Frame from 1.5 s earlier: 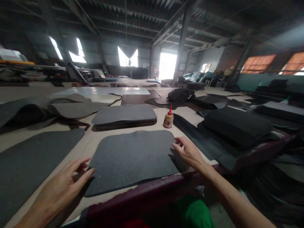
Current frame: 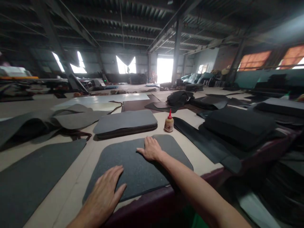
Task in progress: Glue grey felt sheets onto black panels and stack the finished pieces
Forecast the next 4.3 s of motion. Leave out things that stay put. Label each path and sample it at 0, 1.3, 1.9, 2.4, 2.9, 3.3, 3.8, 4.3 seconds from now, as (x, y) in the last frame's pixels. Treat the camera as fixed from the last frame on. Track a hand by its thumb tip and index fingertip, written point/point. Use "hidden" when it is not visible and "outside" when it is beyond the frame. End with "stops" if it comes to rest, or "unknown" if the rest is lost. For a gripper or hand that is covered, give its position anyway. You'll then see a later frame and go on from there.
grey felt sheet: (138, 166) (136, 162) (136, 167) (138, 165) (148, 164) (152, 162) (155, 176) (146, 134)
left hand: (121, 184)/(122, 171) (120, 184)/(123, 171) (99, 186)/(102, 169) (101, 189)/(104, 171) (125, 154)/(124, 145) (107, 159)/(106, 153) outside/(113, 204) (73, 159)/(86, 158)
right hand: (135, 149)/(145, 139) (171, 161)/(179, 148) (137, 171)/(145, 153) (169, 157)/(175, 145) (163, 144)/(165, 137) (179, 149)/(179, 146) (197, 184)/(185, 170) (177, 127)/(174, 129)

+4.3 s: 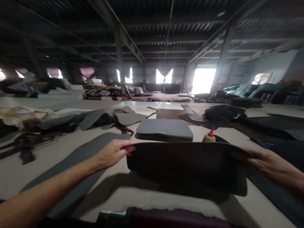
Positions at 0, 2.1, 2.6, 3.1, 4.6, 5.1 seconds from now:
grey felt sheet: (185, 144) (165, 126) stops
black panel: hidden outside outside outside (176, 174) (176, 174)
right hand: (228, 147)/(221, 148) outside outside (278, 189)/(261, 182) unknown

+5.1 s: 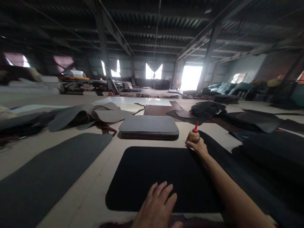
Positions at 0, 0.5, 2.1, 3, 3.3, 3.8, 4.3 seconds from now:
glue bottle with red nozzle: (193, 137) (173, 143) (134, 146) (197, 144) (210, 149) (248, 196) (247, 218)
left hand: (180, 227)/(177, 197) outside/(178, 198) outside/(178, 199) (183, 224)/(179, 199) (182, 223)/(179, 199) (179, 219)/(179, 198) (179, 219)/(178, 197)
right hand: (187, 142)/(194, 140) (175, 153)/(176, 144) (138, 145)/(136, 140) (199, 141)/(198, 137) (211, 146)/(208, 141) (247, 195)/(242, 184) (256, 221)/(243, 200)

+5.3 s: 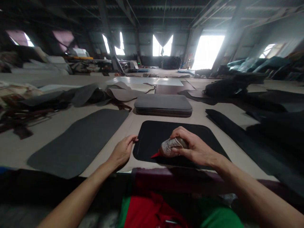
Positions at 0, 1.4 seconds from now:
glue bottle with red nozzle: (171, 148) (169, 115)
right hand: (173, 150)/(173, 142) (170, 113)/(170, 109)

